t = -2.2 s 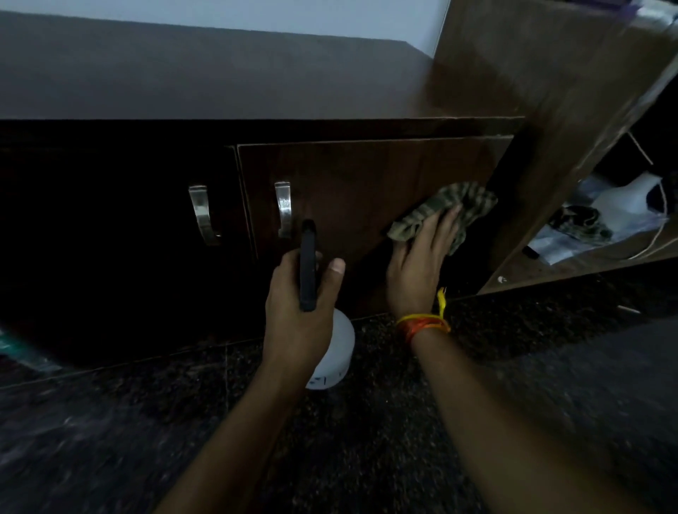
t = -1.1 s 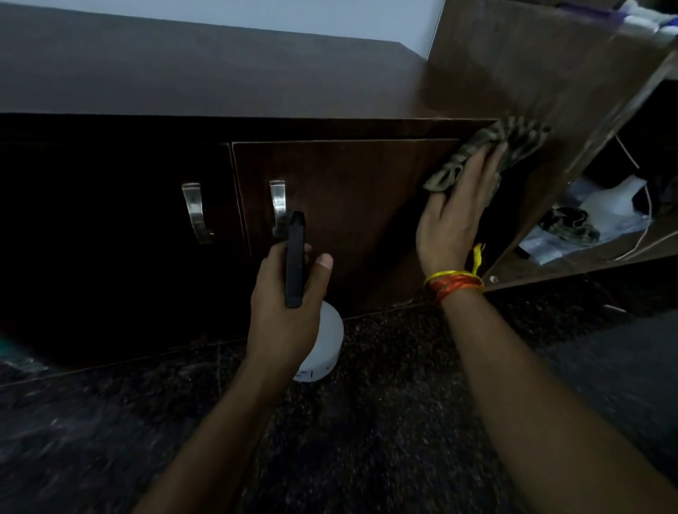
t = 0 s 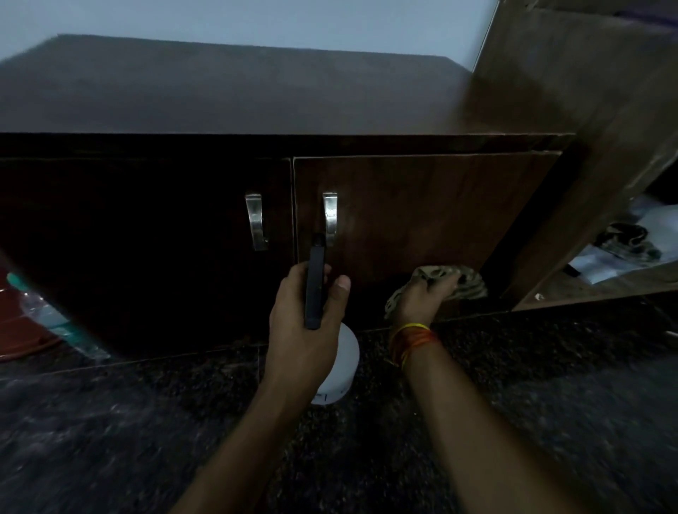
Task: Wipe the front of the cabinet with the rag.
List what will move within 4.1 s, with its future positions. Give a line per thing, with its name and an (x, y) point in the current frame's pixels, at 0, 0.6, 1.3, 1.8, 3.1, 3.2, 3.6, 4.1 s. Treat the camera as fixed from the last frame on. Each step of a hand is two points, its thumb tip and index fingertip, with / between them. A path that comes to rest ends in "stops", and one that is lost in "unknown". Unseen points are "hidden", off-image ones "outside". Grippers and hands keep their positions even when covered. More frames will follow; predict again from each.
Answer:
white spray bottle with black trigger: (324, 326) (266, 322) (229, 321) (227, 337) (150, 347) (139, 346) (53, 366) outside
green striped rag: (440, 285) (406, 172) (342, 205) (338, 214) (270, 203) (276, 165) (151, 173) outside
left hand: (349, 280)/(340, 267) (290, 255)/(284, 245) (248, 255)/(244, 241) (251, 269)/(246, 271) (167, 274)/(162, 264) (154, 273)/(149, 262) (61, 296)/(61, 276) outside
right hand: (420, 282)/(456, 276) (368, 220)/(395, 158) (331, 229)/(347, 198) (324, 235)/(346, 211) (254, 224)/(274, 189) (251, 202)/(274, 155) (158, 221)/(139, 177) outside

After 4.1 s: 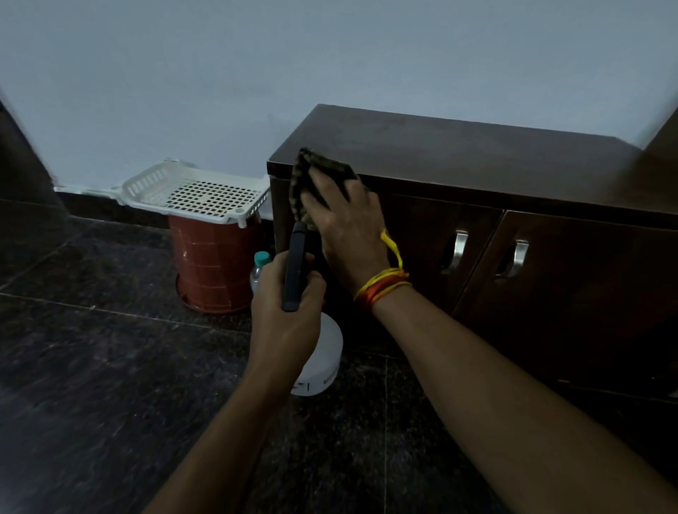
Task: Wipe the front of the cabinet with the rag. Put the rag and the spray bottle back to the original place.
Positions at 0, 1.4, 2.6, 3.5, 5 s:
white spray bottle with black trigger: (304, 315) (457, 312) (503, 317) (487, 316) outside
green striped rag: (320, 184) (585, 217) outside (586, 334) (391, 19)
left hand: (316, 270)/(321, 267) (471, 275)/(475, 264) (518, 281)/(524, 265) (500, 279)/(505, 264) outside
right hand: (325, 214)/(311, 195) (570, 258)/(557, 221) outside (596, 332)/(611, 328) (391, 0)/(397, 13)

